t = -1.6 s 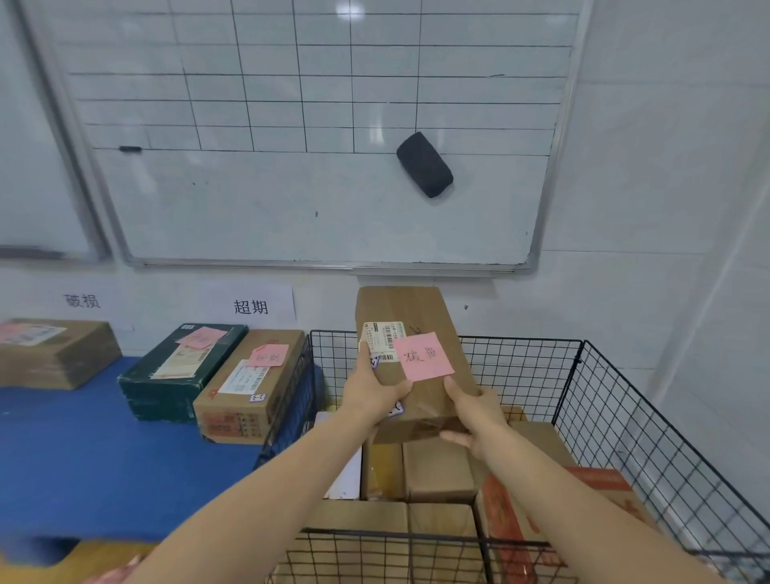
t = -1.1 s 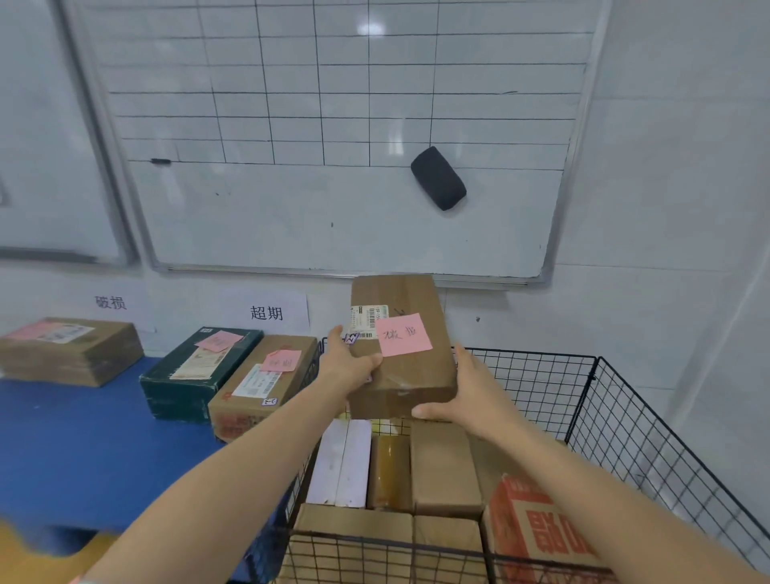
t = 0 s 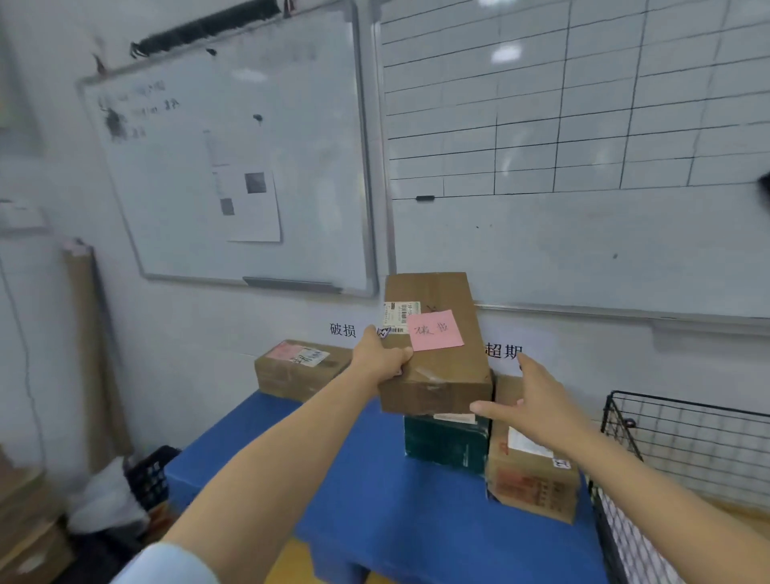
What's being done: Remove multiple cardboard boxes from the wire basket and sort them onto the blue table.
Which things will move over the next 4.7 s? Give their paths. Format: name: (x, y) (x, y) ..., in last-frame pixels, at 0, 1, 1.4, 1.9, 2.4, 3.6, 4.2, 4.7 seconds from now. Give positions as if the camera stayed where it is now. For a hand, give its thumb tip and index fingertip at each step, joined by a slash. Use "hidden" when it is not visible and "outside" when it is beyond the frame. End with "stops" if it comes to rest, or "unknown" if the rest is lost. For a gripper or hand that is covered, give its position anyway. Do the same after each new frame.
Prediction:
long brown cardboard box: (433, 341) (368, 398) (362, 408) (364, 405) stops
left hand: (411, 349)/(395, 335) (342, 395)/(339, 387) (334, 402)/(327, 380) (337, 405)/(334, 378) (341, 382)/(346, 352) outside outside outside
right hand: (463, 404)/(515, 344) (329, 423)/(378, 385) (327, 429)/(371, 395) (330, 423)/(383, 384) (345, 401)/(377, 361) outside outside outside

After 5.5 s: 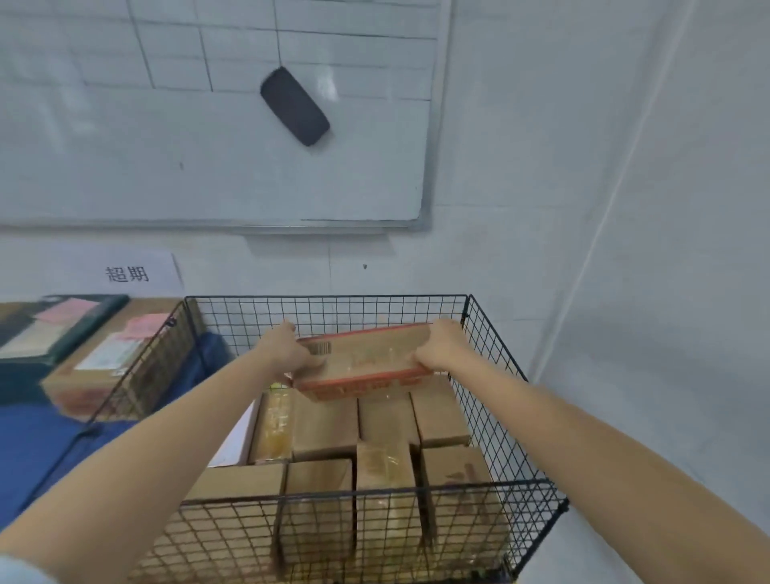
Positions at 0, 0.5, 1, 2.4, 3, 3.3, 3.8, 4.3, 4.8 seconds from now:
red-printed cardboard box: (365, 359) (352, 354) (349, 347) (124, 288) outside outside outside outside outside
left hand: (325, 360)/(302, 334) (302, 368)/(276, 349) (291, 343)/(278, 339) (18, 272)/(19, 258) outside outside outside outside outside
right hand: (413, 358)/(427, 341) (398, 365)/(413, 351) (389, 368)/(401, 348) (154, 355)/(192, 286) outside outside outside outside outside

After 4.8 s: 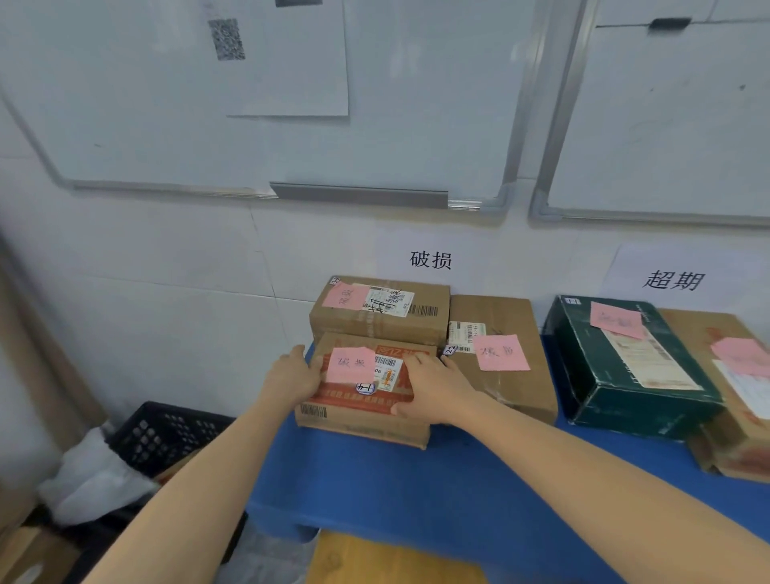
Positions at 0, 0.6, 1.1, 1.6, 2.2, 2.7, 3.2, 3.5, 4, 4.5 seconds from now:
left hand: (320, 353)/(303, 350) (449, 353)/(432, 325) outside outside outside outside outside outside outside outside
right hand: (387, 406)/(399, 353) (520, 384)/(528, 327) outside outside outside outside outside outside outside outside

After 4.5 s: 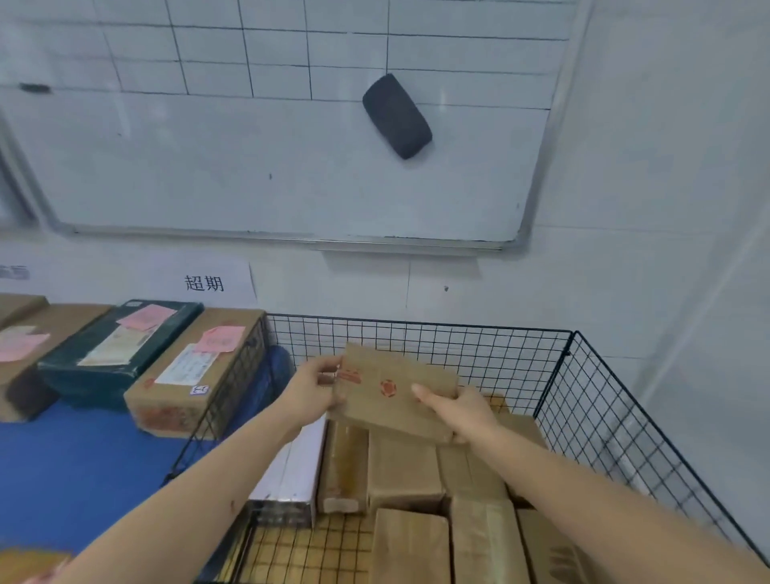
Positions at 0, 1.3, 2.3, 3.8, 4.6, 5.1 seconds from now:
medium brown cardboard box: (392, 391) (389, 383) (370, 349) (204, 304) (26, 418) (48, 459)
left hand: (338, 399)/(350, 367) (336, 370)/(331, 353) (372, 385)/(332, 329) (146, 317)/(126, 279) outside outside
right hand: (399, 381)/(430, 389) (413, 370)/(447, 362) (397, 344)/(427, 364) (203, 381)/(252, 289) outside outside/(2, 434)

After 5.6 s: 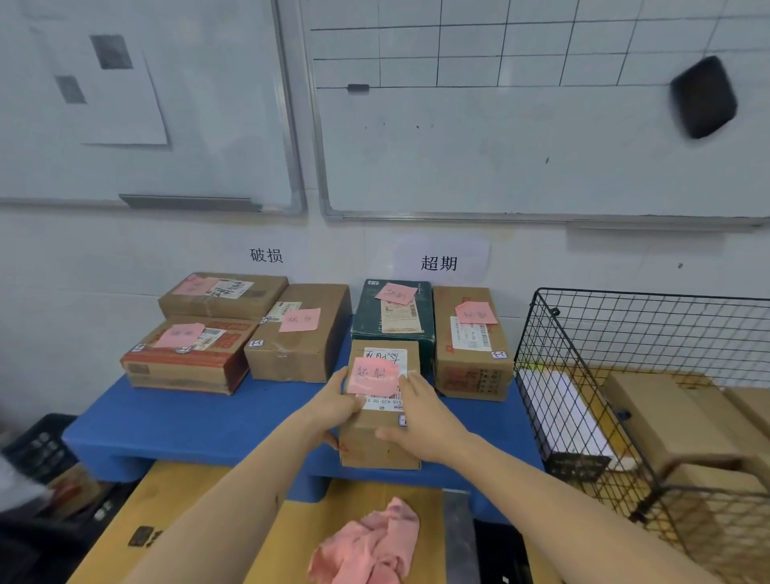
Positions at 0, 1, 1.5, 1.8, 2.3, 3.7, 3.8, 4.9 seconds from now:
small brown cardboard box: (668, 419) (668, 419) (668, 419) (668, 419) (667, 420) outside outside (702, 281)
left hand: (360, 399)/(348, 366) (526, 312)/(514, 283) (714, 326)/(682, 300) (692, 362)/(655, 343) (670, 385)/(629, 375) (768, 269)/(752, 247) outside/(750, 240) (666, 284)/(647, 270)
right hand: (372, 427)/(395, 369) (567, 343)/(572, 291) outside (744, 381)/(728, 346) (684, 405)/(672, 374) outside outside (734, 299)/(749, 267)

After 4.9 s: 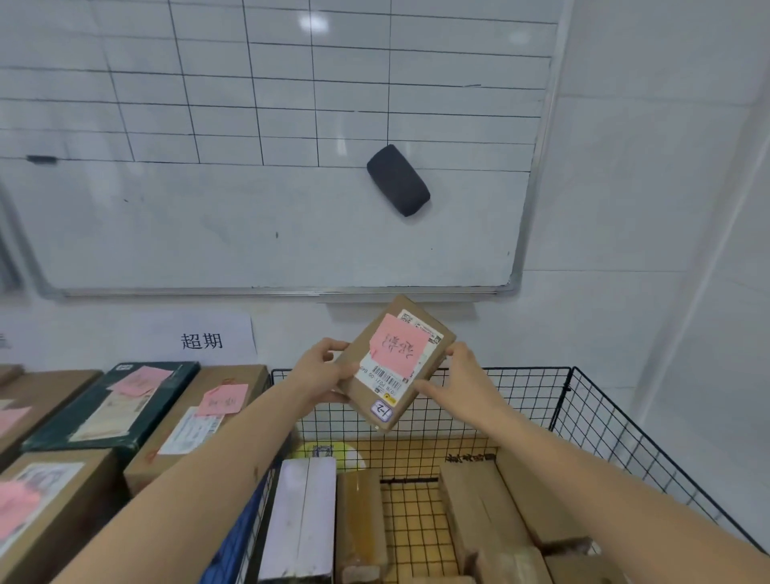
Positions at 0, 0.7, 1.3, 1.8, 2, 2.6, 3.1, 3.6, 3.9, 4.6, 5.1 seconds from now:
small brown cardboard box: (393, 361) (389, 361) (377, 349) (375, 352) (377, 354) (302, 347) outside outside outside outside outside
left hand: (359, 367)/(353, 350) (371, 385)/(344, 346) (395, 369)/(332, 333) (371, 359)/(343, 330) (377, 369)/(342, 331) (296, 358)/(246, 304) (16, 472)/(15, 392) outside/(71, 523) outside/(89, 539) (82, 580)/(82, 502) (140, 438)/(150, 384)
right hand: (410, 382)/(437, 344) (409, 365)/(441, 323) (399, 364)/(428, 348) (383, 384)/(403, 353) (382, 392)/(400, 357) (365, 415)/(388, 333) (62, 559)/(131, 429) outside/(143, 528) outside/(158, 556) outside/(134, 536) (145, 530)/(195, 418)

